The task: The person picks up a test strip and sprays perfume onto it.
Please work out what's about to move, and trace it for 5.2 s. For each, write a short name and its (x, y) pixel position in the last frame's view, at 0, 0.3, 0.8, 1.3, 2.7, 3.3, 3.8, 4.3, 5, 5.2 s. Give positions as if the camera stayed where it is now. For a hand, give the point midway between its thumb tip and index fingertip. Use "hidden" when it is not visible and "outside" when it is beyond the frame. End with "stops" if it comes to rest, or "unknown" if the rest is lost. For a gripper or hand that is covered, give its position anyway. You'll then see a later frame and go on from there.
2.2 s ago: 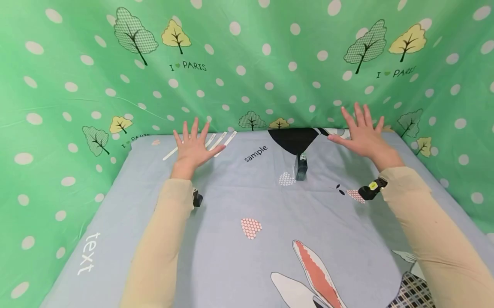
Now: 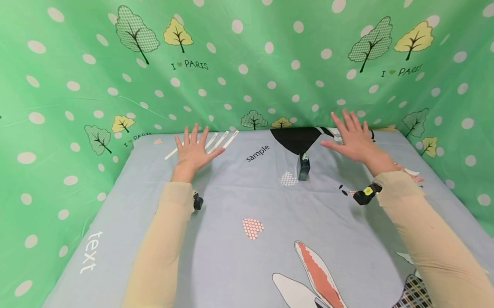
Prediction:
left hand: (211, 137) (212, 138) (213, 139) (214, 141) (215, 145) (215, 149) (215, 152) stops
right hand: (326, 126) (323, 129) (318, 134) (312, 142) (304, 155) (302, 159) stops

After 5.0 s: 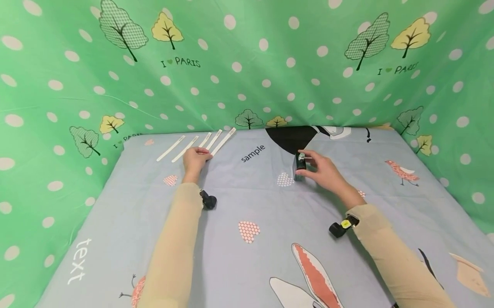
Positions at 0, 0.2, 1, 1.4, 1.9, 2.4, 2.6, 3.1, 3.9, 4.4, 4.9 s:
dark glass perfume bottle: (300, 166) (300, 166) (301, 166) (300, 165) (300, 166) (300, 164) (300, 158) (293, 159) (287, 160) stops
white paper test strip: (222, 142) (225, 144) (223, 144) (225, 147) (226, 145) (230, 145) (231, 145) (239, 146) (242, 145) (238, 142) (230, 143)
left hand: (206, 154) (206, 154) (204, 155) (205, 156) (206, 155) (208, 156) (209, 157) (215, 157) (218, 155) (214, 153) (207, 154)
right hand: (296, 162) (296, 162) (296, 162) (297, 161) (296, 161) (297, 161) (298, 154) (284, 152) (276, 156) (278, 158) (279, 159)

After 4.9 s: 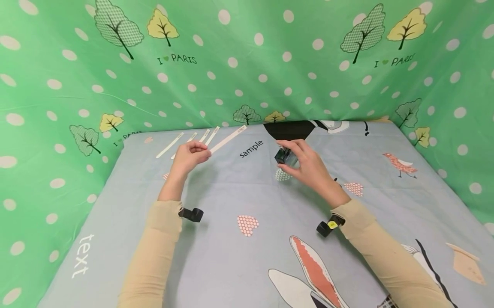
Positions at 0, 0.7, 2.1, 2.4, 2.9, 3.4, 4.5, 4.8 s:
white paper test strip: (228, 139) (221, 142) (214, 155) stops
left hand: (205, 150) (199, 155) (195, 163) (191, 163) (190, 159) (192, 154) (195, 151) (195, 152)

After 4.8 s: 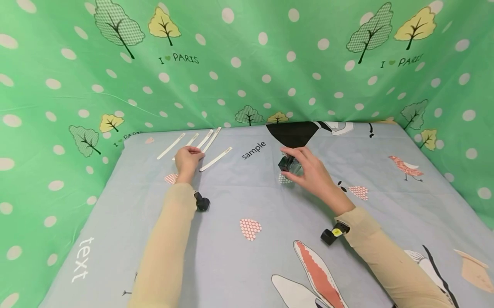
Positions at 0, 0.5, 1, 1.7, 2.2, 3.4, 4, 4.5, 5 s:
white paper test strip: (211, 140) (214, 141) (210, 138) (216, 136) (219, 136) (228, 142) (234, 146) stops
left hand: (197, 153) (197, 153) (195, 153) (200, 151) (202, 151) (209, 158) (214, 161) stops

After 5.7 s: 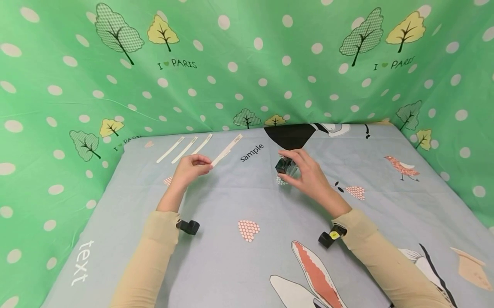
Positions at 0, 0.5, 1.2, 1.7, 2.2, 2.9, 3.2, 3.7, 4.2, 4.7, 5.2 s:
white paper test strip: (226, 151) (224, 153) (223, 158) (223, 161) (223, 164) stops
left hand: (207, 165) (205, 167) (204, 170) (206, 172) (205, 173) (197, 169) (192, 165) (180, 156) (178, 156) (180, 161) (181, 160)

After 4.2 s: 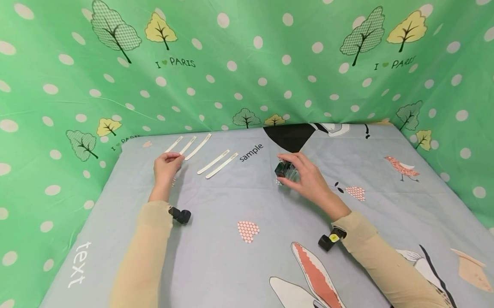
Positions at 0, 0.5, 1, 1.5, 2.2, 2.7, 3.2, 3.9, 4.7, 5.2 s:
white paper test strip: (198, 147) (198, 147) (198, 147) (198, 147) (201, 148) (207, 142) (216, 138) (231, 141) (237, 145) (234, 145)
left hand: (177, 156) (179, 161) (180, 160) (179, 157) (181, 158) (187, 153) (195, 149) (209, 152) (214, 156) (211, 156)

